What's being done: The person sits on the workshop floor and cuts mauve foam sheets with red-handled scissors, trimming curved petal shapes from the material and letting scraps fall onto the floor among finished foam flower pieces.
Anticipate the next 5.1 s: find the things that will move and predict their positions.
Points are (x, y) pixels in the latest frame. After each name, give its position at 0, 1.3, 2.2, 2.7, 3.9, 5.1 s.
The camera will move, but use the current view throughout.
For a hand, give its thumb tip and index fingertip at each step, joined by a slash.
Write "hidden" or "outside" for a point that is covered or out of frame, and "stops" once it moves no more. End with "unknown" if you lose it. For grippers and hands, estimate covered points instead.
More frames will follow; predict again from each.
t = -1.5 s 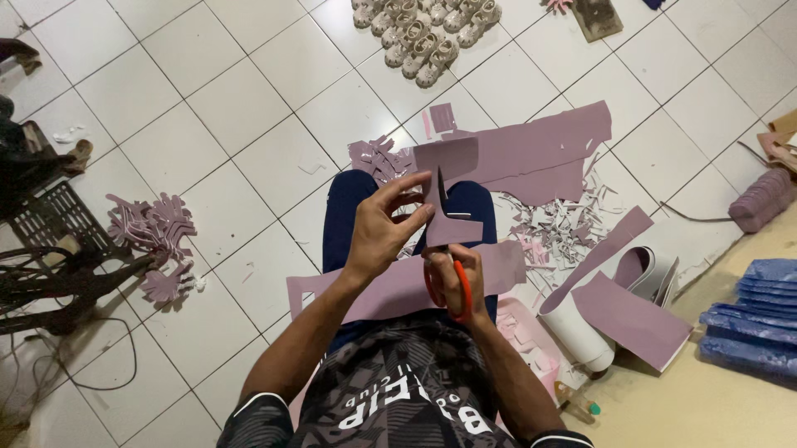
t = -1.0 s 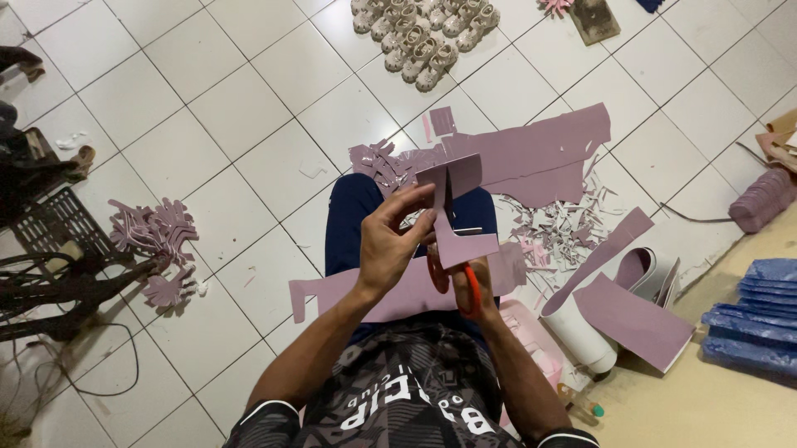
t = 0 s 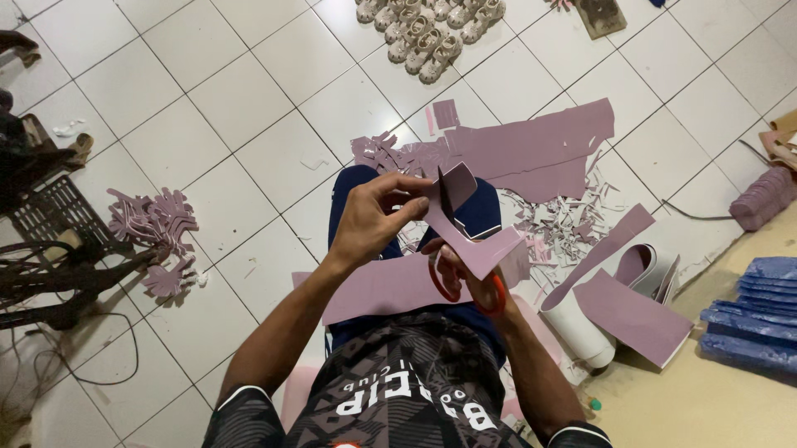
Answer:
red-handled scissors: (461, 255) (455, 246) (460, 242) (463, 242) (493, 217) (461, 265)
small U-shaped mauve foam piece: (442, 221) (416, 215) (397, 218) (387, 227) (411, 242) (361, 234)
left hand: (424, 206)/(430, 186) (400, 176)/(404, 170) (416, 180)/(414, 175) (430, 195)/(428, 184) (437, 225)/(436, 214) (388, 227)/(385, 232)
right hand: (444, 247)/(428, 252) (448, 247)/(441, 266) (446, 246)/(445, 263) (447, 248)/(438, 232) (466, 218)/(471, 207) (447, 278)/(466, 255)

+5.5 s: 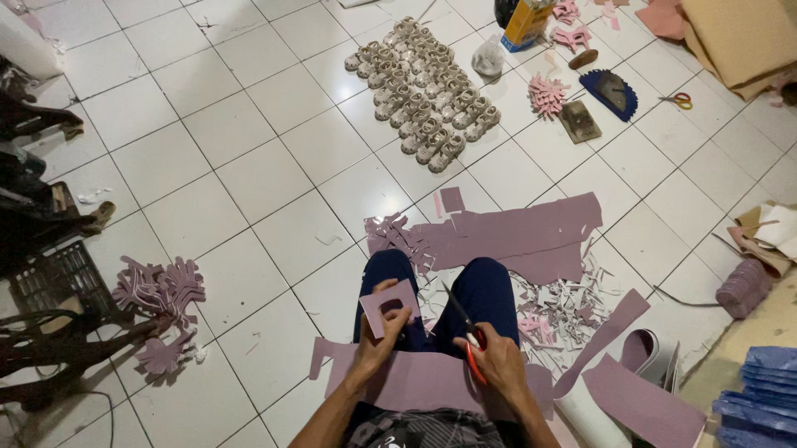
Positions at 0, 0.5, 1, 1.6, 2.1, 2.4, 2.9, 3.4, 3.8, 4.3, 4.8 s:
red-handled scissors: (471, 332) (474, 307) (482, 303) (486, 309) (493, 306) (493, 303) (495, 299) (493, 301) (492, 301) (491, 308) (494, 310)
small U-shaped mauve foam piece: (384, 300) (406, 230) (433, 235) (435, 239) (450, 269) (452, 271) (424, 240) (434, 245) (443, 224) (476, 214) (485, 235)
left hand: (409, 307)/(397, 280) (439, 244)/(426, 210) (468, 251)/(457, 212) (472, 254)/(462, 220) (477, 271)/(473, 255) (479, 270)/(469, 258) (464, 256)/(461, 242) (479, 269)/(474, 251) (478, 266)/(461, 238) (472, 262)/(465, 230) (477, 270)/(477, 255)
right hand: (457, 339)/(476, 328) (469, 311)/(456, 309) (479, 306)/(458, 293) (474, 310)/(467, 321) (489, 309)/(465, 296) (487, 307)/(465, 305) (488, 299)/(468, 293) (484, 305)/(467, 298) (488, 301)/(465, 294) (484, 309)/(467, 310) (491, 307)/(463, 299)

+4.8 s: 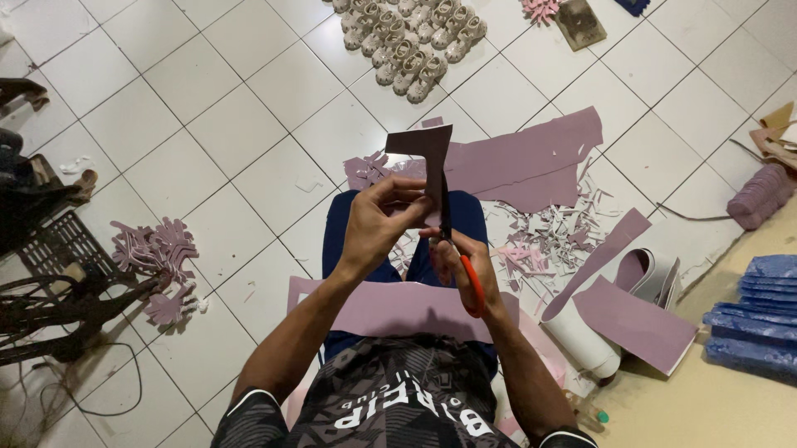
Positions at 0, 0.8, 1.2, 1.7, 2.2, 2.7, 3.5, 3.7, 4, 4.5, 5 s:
small U-shaped mauve foam piece: (433, 165) (435, 187) (434, 196) (439, 229) (441, 229) (433, 242) (392, 221) (394, 223) (388, 215) (388, 205) (395, 215)
left hand: (426, 203)/(428, 187) (427, 207)/(427, 177) (431, 206)/(417, 181) (425, 207)/(426, 182) (430, 212)/(426, 189) (432, 218)/(416, 175) (417, 202)/(411, 174) (418, 212)/(403, 176) (414, 206)/(402, 178) (411, 203)/(414, 178) (421, 211)/(424, 194)
right hand: (442, 240)/(422, 235) (435, 249)/(427, 252) (438, 252)/(431, 267) (431, 243)/(420, 234) (432, 249)/(422, 248) (441, 245)/(429, 236) (428, 232)/(414, 233) (434, 230)/(416, 228) (435, 235)/(416, 236) (436, 247)/(427, 257) (445, 246)/(423, 251)

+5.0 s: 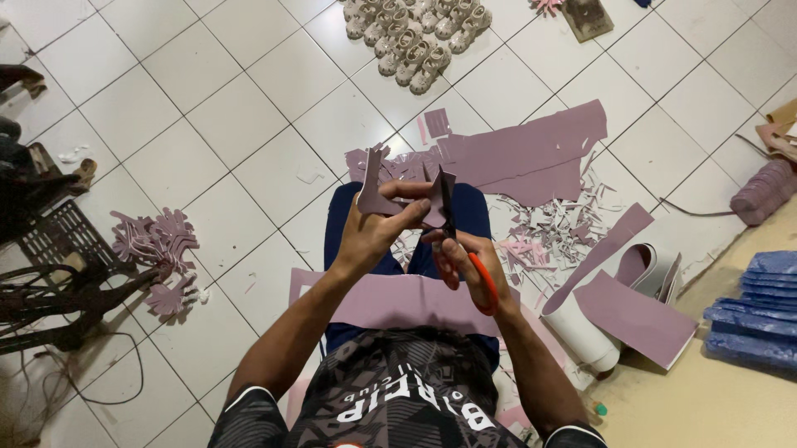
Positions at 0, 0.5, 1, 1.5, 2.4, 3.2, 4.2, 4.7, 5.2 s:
red-handled scissors: (452, 241) (453, 239) (469, 235) (477, 269) (446, 222) (434, 280) (420, 262) (439, 250) (449, 248)
small U-shaped mauve foam piece: (398, 207) (406, 214) (401, 189) hidden hidden hidden hidden hidden hidden
long mauve foam strip: (401, 302) (401, 302) (401, 302) (401, 302) (369, 250) (403, 206) (392, 201) (407, 192) (456, 168)
left hand: (425, 203)/(428, 186) (429, 204)/(431, 191) (424, 180)/(421, 164) (309, 217)/(289, 218) (359, 249)/(365, 241) (400, 219)/(402, 209) (373, 214)/(371, 213) (394, 217)/(392, 212) (420, 188)/(409, 158)
right hand: (448, 239)/(426, 244) (447, 233)/(438, 259) (467, 231)/(447, 245) (462, 274)/(477, 267) (431, 234)/(446, 214) (429, 282)/(418, 277) (426, 267)/(404, 272) (435, 256)/(423, 265) (445, 249)/(432, 260)

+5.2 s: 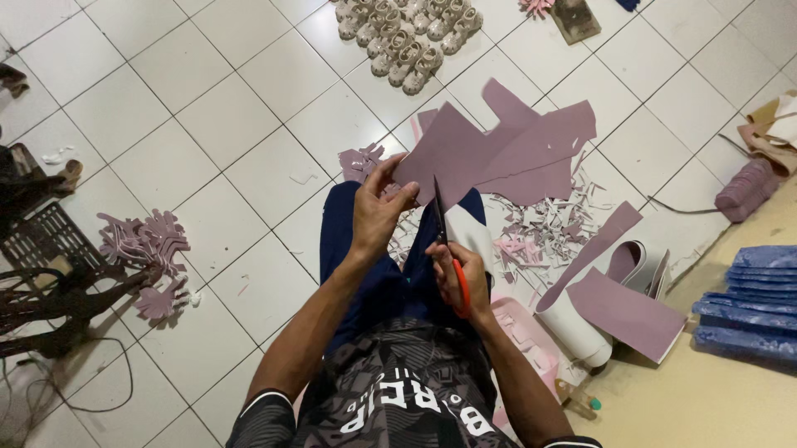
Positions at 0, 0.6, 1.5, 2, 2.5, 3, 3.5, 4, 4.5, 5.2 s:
red-handled scissors: (446, 245) (438, 249) (444, 255) (442, 255) (439, 258) (439, 267) (435, 270) (441, 271) stops
long mauve foam strip: (455, 164) (459, 181) (471, 202) (464, 201) (452, 190) (448, 195) (442, 199) (451, 204) (441, 206) (445, 208)
left hand: (417, 186)/(405, 156) (415, 199)/(415, 164) (418, 211)/(424, 198) (411, 213)/(416, 203) (415, 225)/(414, 216) (417, 224)/(418, 196) (413, 222)/(410, 189) (419, 232)/(418, 204) (407, 202)/(412, 183) (411, 221)/(417, 205)
right hand: (442, 247)/(428, 258) (428, 250)/(420, 254) (428, 256)/(429, 269) (432, 255)/(429, 275) (430, 259)/(423, 276) (430, 269)/(414, 266) (425, 279)/(413, 277) (430, 271)/(430, 293) (422, 271)/(410, 268) (430, 263)/(412, 266)

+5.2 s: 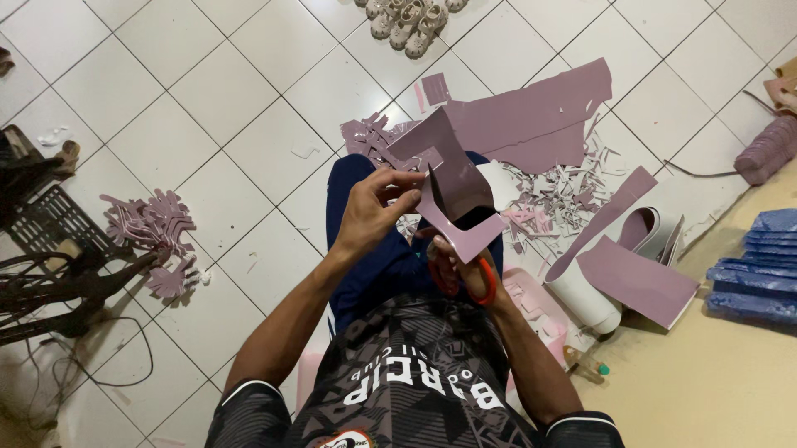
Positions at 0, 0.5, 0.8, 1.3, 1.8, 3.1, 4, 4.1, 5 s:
red-handled scissors: (452, 246) (444, 243) (447, 248) (444, 247) (419, 247) (421, 240) (505, 226) (510, 226) (464, 223)
long mauve foam strip: (456, 180) (459, 179) (463, 182) (462, 183) (404, 165) (392, 166) (430, 163) (432, 210) (392, 291)
small U-shaped mauve foam piece: hidden hidden hidden hidden hidden (359, 241) (409, 282) (370, 270) (385, 208)
left hand: (419, 195)/(425, 177) (422, 206)/(421, 192) (426, 210)/(425, 198) (425, 209)/(427, 197) (376, 176)/(375, 178) (364, 190)/(363, 194) (376, 228)/(350, 234) (372, 221)/(359, 216) (413, 166)/(405, 155)
right hand: (440, 238)/(421, 241) (438, 243)/(424, 249) (438, 246)/(435, 268) (439, 247)/(424, 257) (412, 251)/(406, 265) (419, 244)/(417, 267) (497, 174)/(474, 162) (487, 175)/(474, 172) (461, 228)/(446, 225)

